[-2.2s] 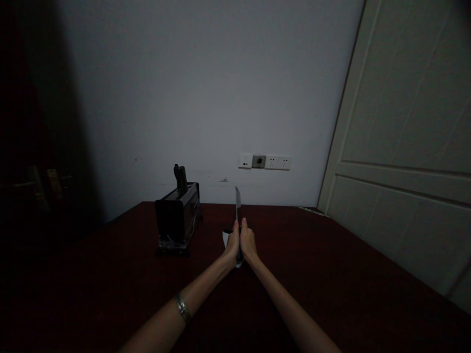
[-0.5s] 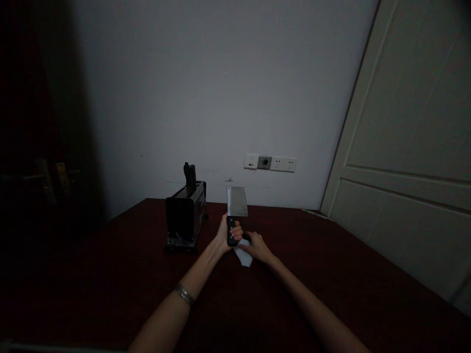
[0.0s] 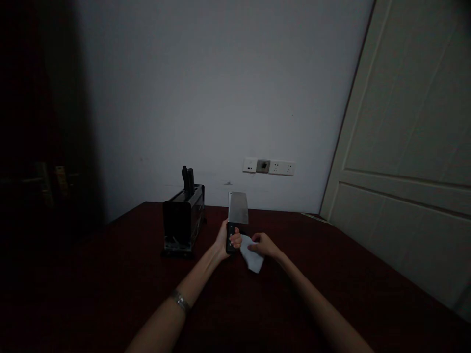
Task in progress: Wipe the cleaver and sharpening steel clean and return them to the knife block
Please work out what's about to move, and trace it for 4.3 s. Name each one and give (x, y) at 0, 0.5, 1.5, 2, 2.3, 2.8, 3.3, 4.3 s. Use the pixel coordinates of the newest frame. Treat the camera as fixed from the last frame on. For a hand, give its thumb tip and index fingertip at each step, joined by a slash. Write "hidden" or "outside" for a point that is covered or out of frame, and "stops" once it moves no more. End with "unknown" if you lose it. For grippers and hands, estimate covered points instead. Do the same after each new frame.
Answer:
steel cleaver with black handle: (236, 218) (244, 222) (253, 227) (250, 226) (251, 226) (251, 223) (247, 221) (245, 218)
white cloth with black trim: (252, 253) (253, 233) (256, 195) (256, 203) (259, 204) (263, 192) (260, 211) (262, 211)
left hand: (231, 220)/(234, 231) (236, 224)/(241, 237) (242, 230)/(250, 245) (240, 228)/(248, 244) (241, 228)/(248, 245) (241, 226)/(247, 244) (239, 223)/(244, 241) (238, 221)/(243, 239)

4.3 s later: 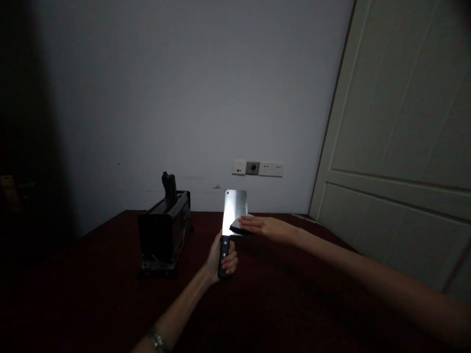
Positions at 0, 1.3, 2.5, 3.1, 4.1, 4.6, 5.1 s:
steel cleaver with black handle: (232, 227) (234, 230) (231, 227) (231, 227) (242, 233) (228, 227) (234, 229)
white cloth with black trim: (246, 226) (238, 221) (238, 226) (243, 218) (242, 198) (238, 223) (244, 213)
left hand: (224, 231)/(229, 253) (227, 235)/(233, 255) (223, 232)/(230, 251) (224, 231)/(230, 251) (231, 237)/(238, 259) (222, 232)/(228, 251) (225, 233)/(231, 254)
right hand: (256, 228)/(239, 225) (245, 228)/(224, 223) (245, 229)/(228, 229) (249, 225)/(234, 222) (247, 204)/(230, 195) (247, 231)/(227, 222) (250, 220)/(235, 211)

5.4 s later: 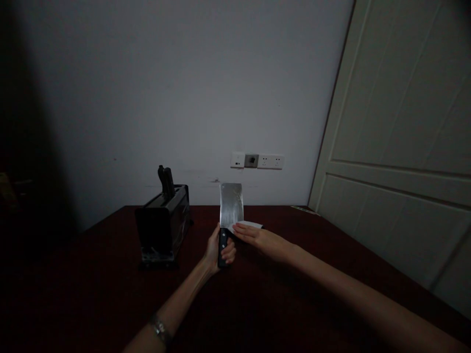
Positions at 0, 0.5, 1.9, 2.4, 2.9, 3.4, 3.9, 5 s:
white cloth with black trim: (246, 229) (263, 222) (229, 229) (225, 230) (225, 231) (226, 236) stops
left hand: (220, 225)/(228, 244) (220, 225)/(227, 243) (216, 225)/(226, 246) (215, 225)/(223, 247) (216, 226)/(221, 250) (218, 227)/(222, 253) (219, 229)/(224, 254) (223, 230)/(227, 256)
right hand: (252, 242)/(232, 234) (263, 211)/(258, 208) (232, 241)/(221, 228) (229, 245)/(218, 227) (233, 247)/(219, 228) (235, 246)/(218, 231) (234, 246)/(220, 233) (234, 244)/(221, 237)

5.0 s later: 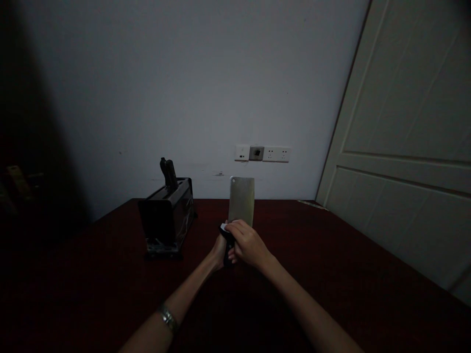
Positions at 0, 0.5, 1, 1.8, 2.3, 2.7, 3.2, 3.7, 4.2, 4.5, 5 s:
steel cleaver with black handle: (238, 216) (238, 217) (231, 215) (236, 217) (231, 215) (234, 216) (232, 216) (235, 216) (234, 213) (232, 212) (230, 211)
white cloth with black trim: (229, 231) (249, 233) (248, 230) (244, 223) (255, 211) (243, 208) (237, 205) (233, 205) (230, 205) (235, 204) (231, 203)
left hand: (226, 223)/(230, 249) (228, 223)/(236, 244) (224, 220)/(231, 239) (227, 222)/(234, 242) (225, 221)/(232, 239) (227, 221)/(233, 240) (226, 222)/(233, 239) (227, 221)/(234, 240) (226, 219)/(233, 238) (226, 219)/(232, 238) (225, 217)/(229, 236)
right hand: (237, 238)/(223, 230) (252, 227)/(239, 220) (255, 223)/(240, 211) (243, 229)/(232, 223) (256, 218)/(246, 211) (241, 225)/(228, 223) (242, 226)/(228, 226) (239, 225)/(224, 224) (236, 223)/(222, 223) (240, 223)/(225, 222) (235, 221)/(222, 221)

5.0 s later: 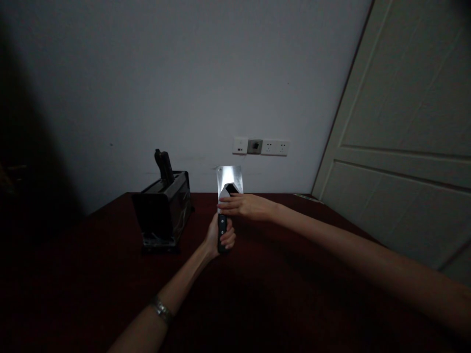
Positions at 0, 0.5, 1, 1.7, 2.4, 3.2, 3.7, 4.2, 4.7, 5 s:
white cloth with black trim: (229, 196) (233, 196) (232, 194) (230, 193) (246, 190) (254, 192) (251, 194) (253, 195) (253, 191) (246, 207)
left hand: (223, 211)/(227, 230) (223, 212)/(227, 230) (224, 211)/(226, 228) (222, 210)/(225, 226) (215, 207)/(224, 223) (227, 212)/(232, 221) (238, 219)/(234, 223) (244, 225)/(238, 226) (242, 223)/(239, 229) (241, 220)/(237, 225)
right hand: (233, 214)/(219, 214) (234, 213)/(220, 214) (235, 211)/(221, 213) (232, 211)/(218, 211) (254, 204)/(236, 198) (255, 190)/(255, 181) (249, 189)/(247, 183) (251, 190)/(248, 184) (253, 189)/(251, 184) (253, 218)/(239, 210)

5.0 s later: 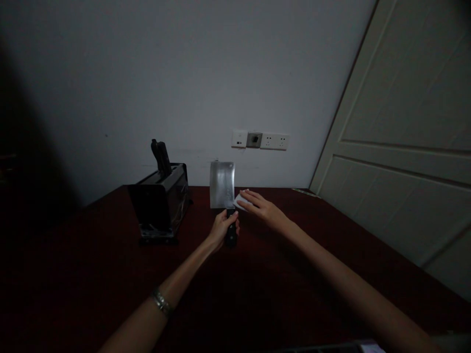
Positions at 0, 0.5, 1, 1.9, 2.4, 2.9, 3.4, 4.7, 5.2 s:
right hand: (252, 211)/(238, 202) (249, 209)/(235, 208) (249, 213)/(234, 212) (244, 214)/(231, 212) (242, 214)/(229, 210) (241, 211)/(228, 209) (239, 213)/(228, 210) (243, 216)/(232, 211) (244, 218)/(233, 214)

